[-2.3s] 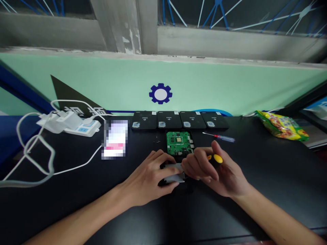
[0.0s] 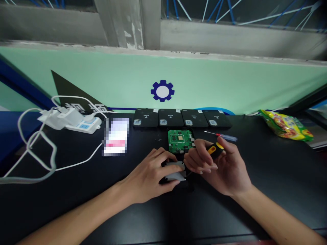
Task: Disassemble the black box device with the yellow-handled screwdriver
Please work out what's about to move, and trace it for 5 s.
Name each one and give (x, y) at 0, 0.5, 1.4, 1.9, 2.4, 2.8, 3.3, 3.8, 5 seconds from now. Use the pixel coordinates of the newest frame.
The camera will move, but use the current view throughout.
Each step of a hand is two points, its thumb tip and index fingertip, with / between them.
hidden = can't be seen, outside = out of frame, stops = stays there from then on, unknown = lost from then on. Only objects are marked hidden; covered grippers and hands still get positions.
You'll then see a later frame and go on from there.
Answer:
yellow and black screwdriver: (209, 154) (198, 199) (210, 162) (210, 163) (211, 162) (211, 161) (211, 157) (217, 155) (216, 156)
right hand: (224, 129)/(215, 166) (208, 216)/(190, 225) (222, 140)/(213, 179) (219, 141)/(214, 177) (213, 138)/(218, 182) (216, 138)/(218, 180) (224, 130)/(222, 178) (233, 125)/(228, 169) (229, 128)/(227, 171)

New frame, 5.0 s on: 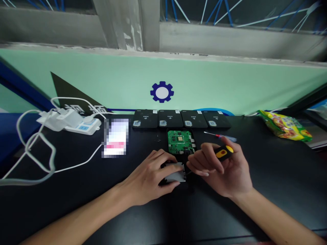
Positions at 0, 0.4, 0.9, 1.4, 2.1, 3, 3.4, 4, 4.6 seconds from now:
yellow and black screwdriver: (216, 157) (217, 158) (218, 158) (216, 160) (212, 161) (210, 163) (208, 163) (208, 166) (209, 206)
left hand: (177, 181)/(183, 170) (177, 181)/(183, 169) (177, 182)/(184, 170) (178, 181)/(184, 169) (178, 182)/(184, 168) (159, 153)/(166, 149) (170, 166)/(176, 161) (173, 172)/(179, 165) (175, 175)/(182, 164)
right hand: (229, 129)/(226, 172) (223, 133)/(227, 174) (223, 134)/(227, 173) (220, 136)/(226, 176) (221, 135)/(220, 180) (223, 139)/(215, 182) (217, 146)/(206, 174) (212, 142)/(214, 185) (210, 208)/(205, 231)

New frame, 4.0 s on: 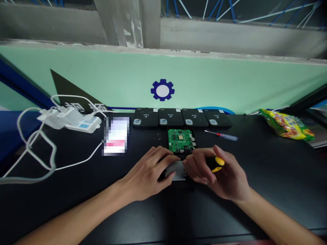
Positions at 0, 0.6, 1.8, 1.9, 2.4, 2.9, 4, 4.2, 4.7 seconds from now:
yellow and black screwdriver: (208, 164) (210, 204) (219, 158) (220, 158) (207, 169) (190, 160) (206, 161) (202, 164) (208, 151)
black box casing with metal plate: (176, 172) (176, 172) (178, 173) (178, 173) (177, 174) (171, 176) (177, 177) stops
left hand: (173, 171)/(180, 163) (176, 173)/(183, 162) (178, 181)/(185, 169) (178, 181)/(185, 169) (177, 181)/(184, 173) (168, 181)/(177, 172) (181, 177)/(190, 175) (182, 181)/(190, 178) (181, 182)/(189, 179)
right hand: (214, 140)/(215, 183) (211, 206)/(205, 229) (233, 137)/(227, 172) (233, 137)/(227, 172) (217, 153)/(203, 171) (196, 146)/(188, 169) (213, 143)/(205, 167) (200, 138)/(204, 184) (209, 128)/(221, 159)

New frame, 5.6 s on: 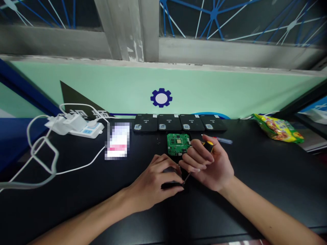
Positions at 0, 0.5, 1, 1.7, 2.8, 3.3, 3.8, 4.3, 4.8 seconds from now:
yellow and black screwdriver: (202, 154) (203, 150) (201, 153) (201, 146) (204, 148) (202, 148) (196, 156) (199, 150) (197, 150)
black box casing with metal plate: (173, 178) (173, 178) (173, 178) (170, 175) (184, 182) stops
left hand: (183, 188)/(184, 184) (165, 155)/(168, 157) (152, 147)/(155, 148) (171, 183)/(174, 168) (179, 195)/(183, 172) (180, 205)/(183, 170) (178, 209)/(182, 171) stops
right hand: (200, 134)/(212, 160) (203, 132)/(212, 153) (200, 136)/(207, 155) (205, 129)/(209, 147) (208, 134)/(209, 155) (207, 134)/(207, 155) (199, 147)/(195, 156) (207, 136)/(200, 151) (205, 135)/(195, 151)

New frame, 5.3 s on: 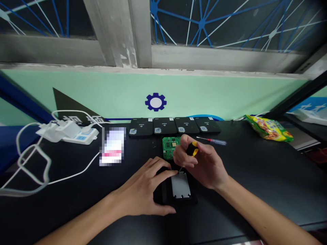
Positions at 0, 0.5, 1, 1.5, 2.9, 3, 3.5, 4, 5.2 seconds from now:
right hand: (197, 139)/(190, 153) (196, 137)/(193, 157) (199, 133)/(195, 162) (199, 133)/(195, 156) (200, 130)/(202, 162) (202, 129)/(201, 161) (202, 128)/(202, 162) (205, 129)/(200, 159) (204, 128)/(200, 157)

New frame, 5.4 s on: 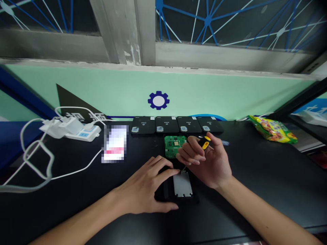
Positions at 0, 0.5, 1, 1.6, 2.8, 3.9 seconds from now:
yellow and black screwdriver: (200, 148) (199, 149) (199, 148) (199, 148) (200, 150) (197, 154)
left hand: (177, 209)/(181, 174) (175, 181)/(176, 178) (175, 181)/(175, 180) (175, 184)/(178, 175) (175, 183)/(177, 175) (176, 188)/(177, 174)
right hand: (210, 127)/(207, 156) (208, 129)/(208, 158) (207, 129)/(207, 157) (209, 127)/(207, 157) (213, 130)/(207, 163) (205, 140)/(196, 156)

